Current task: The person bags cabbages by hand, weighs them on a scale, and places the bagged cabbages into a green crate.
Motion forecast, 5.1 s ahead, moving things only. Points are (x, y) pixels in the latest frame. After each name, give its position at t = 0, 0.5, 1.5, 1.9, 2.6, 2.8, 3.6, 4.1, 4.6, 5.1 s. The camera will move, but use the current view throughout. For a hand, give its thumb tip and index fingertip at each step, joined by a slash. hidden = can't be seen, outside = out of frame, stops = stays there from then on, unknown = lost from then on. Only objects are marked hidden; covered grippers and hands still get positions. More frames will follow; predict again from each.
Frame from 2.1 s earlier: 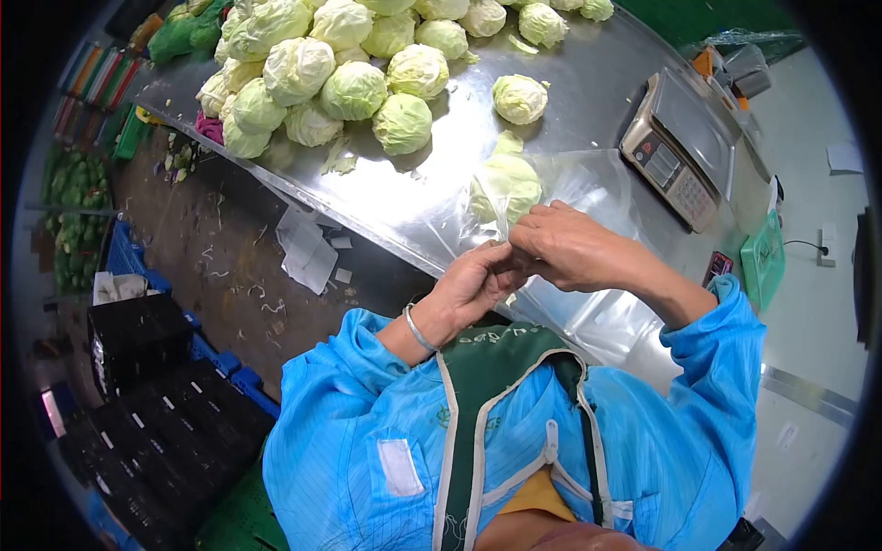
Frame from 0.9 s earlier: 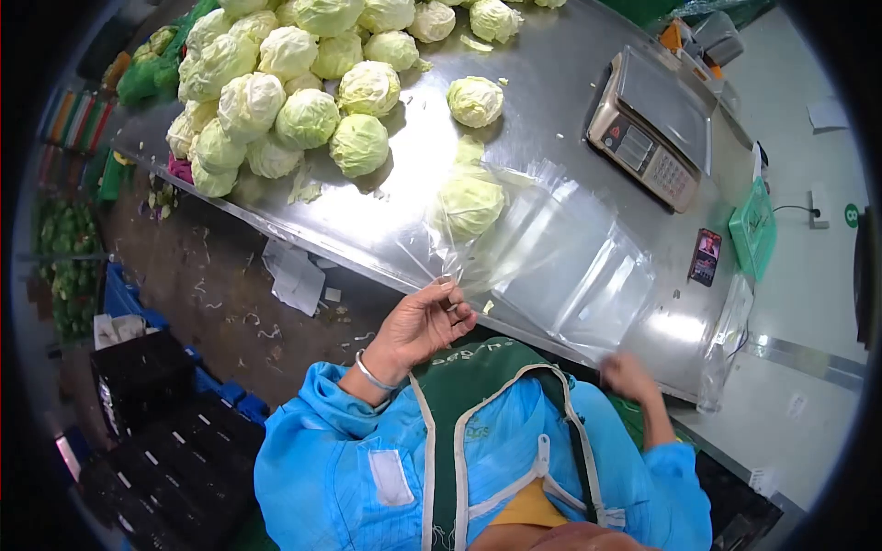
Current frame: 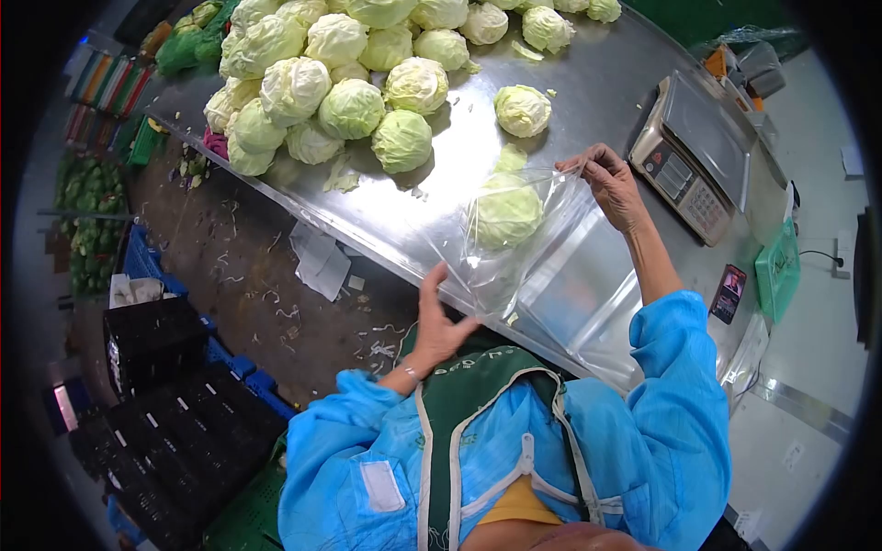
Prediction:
pale green cabbage: (506, 212) (506, 212) (506, 212) (506, 212) (498, 211) (495, 206) (473, 222) (474, 230) (490, 237) (468, 233)
clear plastic bag: (510, 234) (519, 219) (527, 208) (520, 212) (516, 207) (509, 197) (477, 229) (472, 236) (494, 240) (467, 236)
left hand: (481, 311)/(445, 268) (496, 278)/(473, 252) (490, 239)/(485, 236) (489, 263)/(476, 249) (472, 252)/(470, 249) (434, 214)/(435, 212) (426, 249)/(421, 237) (405, 238)/(408, 243) (484, 215)/(488, 201) (431, 202)/(446, 190)
right hand: (586, 162)/(586, 165) (583, 140)/(579, 141) (589, 134)/(586, 133) (587, 132)/(583, 132) (575, 134)/(565, 132) (575, 117)/(562, 121) (560, 187)/(546, 201) (527, 189)/(521, 207) (530, 183)/(537, 180) (496, 190)/(475, 188)

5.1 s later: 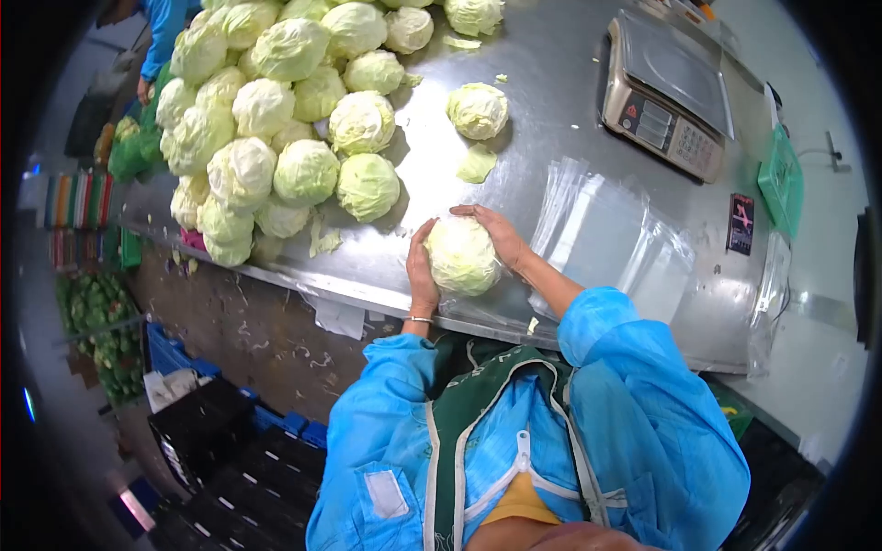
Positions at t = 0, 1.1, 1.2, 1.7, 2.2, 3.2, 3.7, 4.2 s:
pale green cabbage: (463, 255) (708, 448) (697, 453) (670, 437) (672, 440) hidden hidden hidden
clear plastic bag: (463, 258) (708, 447) (696, 452) (670, 437) (672, 440) hidden hidden hidden
clear plastic bag: hidden hidden hidden hidden hidden (629, 277) (651, 285) (616, 253)
left hand: (415, 244)/(426, 224) (726, 463)/(729, 447) (716, 466)/(716, 449) (686, 449)/(693, 436) (717, 422)/(722, 412) (587, 275)/(588, 261) (616, 273)/(620, 260) (594, 252)/(590, 250)
right hand: (476, 210)/(454, 214) (723, 475)/(714, 464) (713, 477)/(703, 466) (682, 459)/(668, 448) (672, 462)/(670, 458) (673, 300)/(666, 297) (677, 280)/(664, 276) (613, 248)/(614, 256)

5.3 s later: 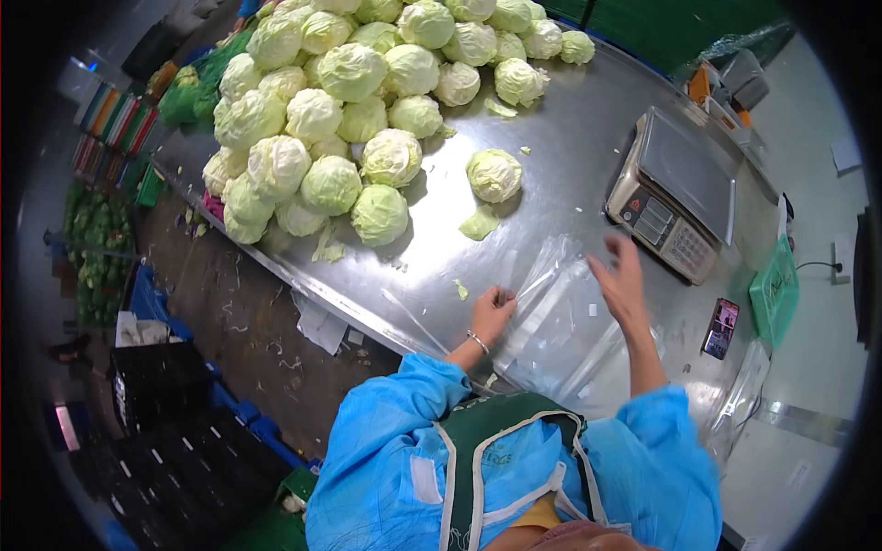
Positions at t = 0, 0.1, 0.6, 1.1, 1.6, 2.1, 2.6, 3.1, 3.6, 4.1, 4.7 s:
small whitish cabbage: (493, 175) (493, 175) (519, 166) (499, 243) (687, 176) (694, 172) stops
clear plastic bag: (551, 310) (547, 309) (535, 299) (532, 331) (517, 300) (548, 328) (561, 334) (572, 322) (544, 284) (673, 205) (511, 220)
left hand: (514, 301)/(511, 298) (516, 304)/(512, 298) (511, 283)/(508, 280) (520, 285)/(517, 279) (508, 303)/(485, 278) (527, 300)/(514, 262) (538, 285)/(538, 273) (544, 256)/(548, 253) (517, 260)/(519, 258) (670, 169)/(668, 171) (447, 224)/(449, 226)
right hand: (590, 259)/(608, 239) (522, 212)/(552, 173) (527, 155)/(528, 151) (534, 230)/(510, 223) (685, 162)/(709, 171) (550, 329)/(529, 309) (575, 313)/(571, 307) (600, 242)/(596, 246) (587, 234)/(581, 236) (711, 193)/(703, 190) (467, 202)/(465, 208)

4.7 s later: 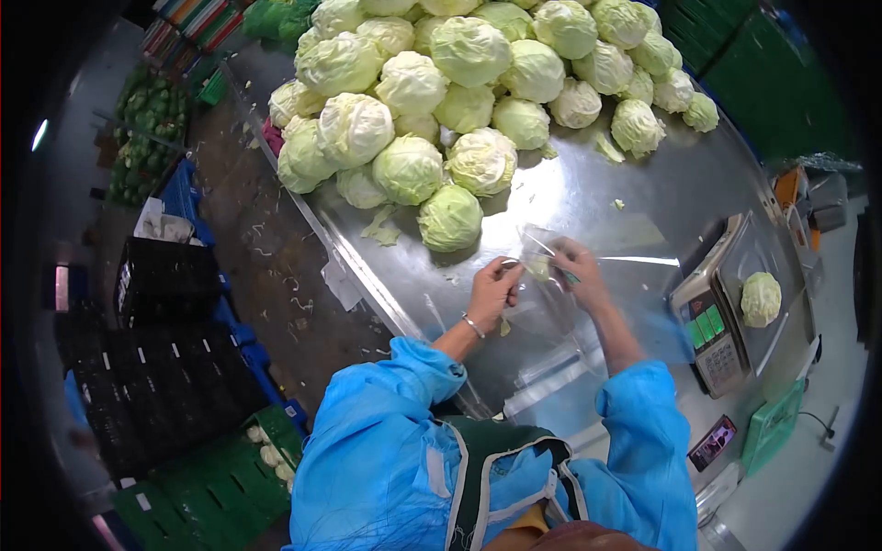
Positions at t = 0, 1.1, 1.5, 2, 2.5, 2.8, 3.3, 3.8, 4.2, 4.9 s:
small whitish cabbage: (761, 299) (761, 299) (761, 299) (761, 299) (759, 298) (790, 321) (638, 207) (627, 233) stops
clear plastic bag: (586, 289) (441, 240) (506, 274) (699, 322) (743, 299) (736, 315) (649, 413) (717, 359) (750, 346) (753, 316)
round green cabbage: (408, 169) (403, 168) (538, 178) (761, 297) (774, 292) (778, 299) (778, 299) (778, 299) (778, 299) (745, 285)
left hand: (521, 266)/(521, 267) (390, 196)/(389, 192) (484, 224)/(484, 215) (727, 269)/(726, 264) (759, 258)/(756, 256) (754, 260)/(750, 257) (625, 417)/(626, 413) (726, 299)/(720, 300) (754, 281)/(755, 276) (755, 243)/(761, 247)
right hand: (550, 253)/(545, 255) (403, 164)/(430, 138) (518, 215)/(559, 175) (752, 295)/(761, 285) (763, 289)/(777, 292) (805, 332)/(801, 324) (643, 221)/(667, 203) (742, 386)/(726, 333) (773, 332)/(769, 325) (758, 321)/(762, 302)

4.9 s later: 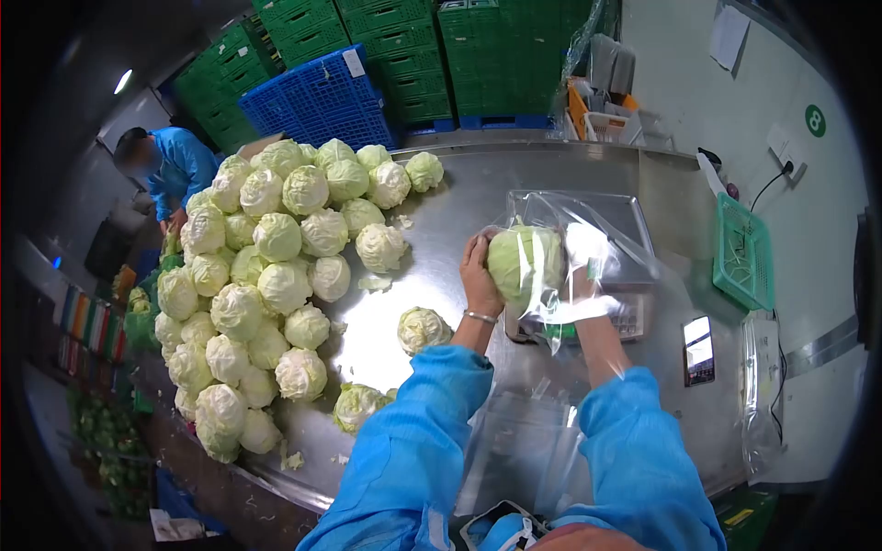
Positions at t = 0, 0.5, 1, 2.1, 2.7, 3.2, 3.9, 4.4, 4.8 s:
clear plastic bag: (565, 269) (479, 448) (440, 480) (402, 506) (422, 527) (408, 520) outside outside outside
round green cabbage: (525, 263) (472, 426) (444, 452) (423, 499) stops
left hand: (482, 237)/(493, 229) (426, 358)/(438, 357) (408, 489)/(404, 494) (384, 519)/(378, 517) outside (365, 517)/(362, 518) outside outside outside
right hand: (586, 258)/(575, 241) (541, 360)/(530, 366) (465, 433)/(468, 431) (473, 527)/(472, 527) outside/(457, 544) (469, 547)/(475, 543) outside outside outside

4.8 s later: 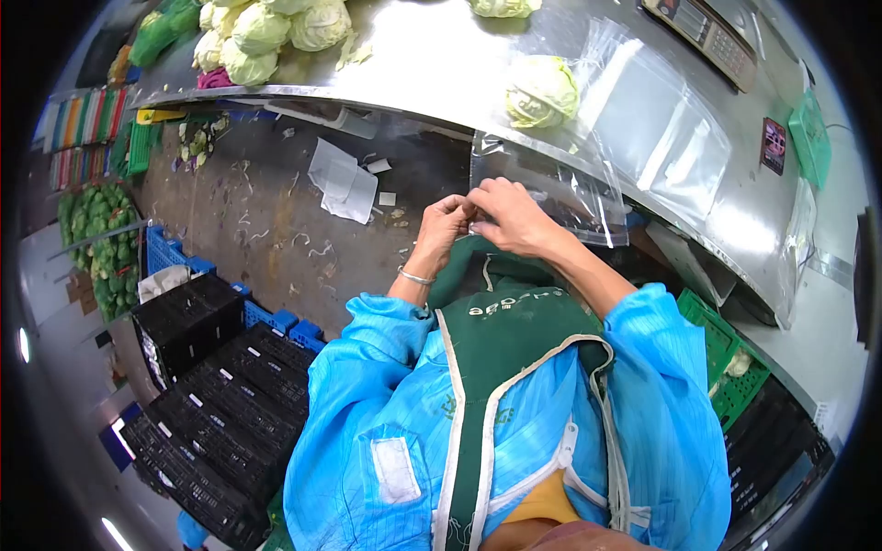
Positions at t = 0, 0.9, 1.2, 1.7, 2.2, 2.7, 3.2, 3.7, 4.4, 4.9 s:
clear plastic bag: (544, 165) (541, 172) (543, 172) (543, 170) (541, 166) (545, 173) (543, 151) (543, 115) (573, 102) (558, 81)
round green cabbage: (542, 92) (542, 92) (542, 92) (542, 92) (542, 92) (542, 92) (542, 92) (540, 104) (560, 103) (551, 89)
left hand: (472, 201)/(475, 207) (478, 207)/(478, 211) (476, 207)/(479, 213) (474, 203)/(471, 210) (468, 201)/(468, 204) (448, 184)/(425, 146) (476, 164)/(472, 158) (467, 102)/(471, 130) (575, 85)/(584, 74) (535, 34)/(550, 35)
right hand: (479, 227)/(476, 211) (631, 338)/(638, 340) (623, 254)/(618, 237) (661, 310)/(654, 320) (616, 170)/(608, 178) (640, 162)/(643, 134) (614, 176)/(598, 152) (616, 112)/(602, 134) (639, 97)/(643, 93) (606, 54)/(592, 48)

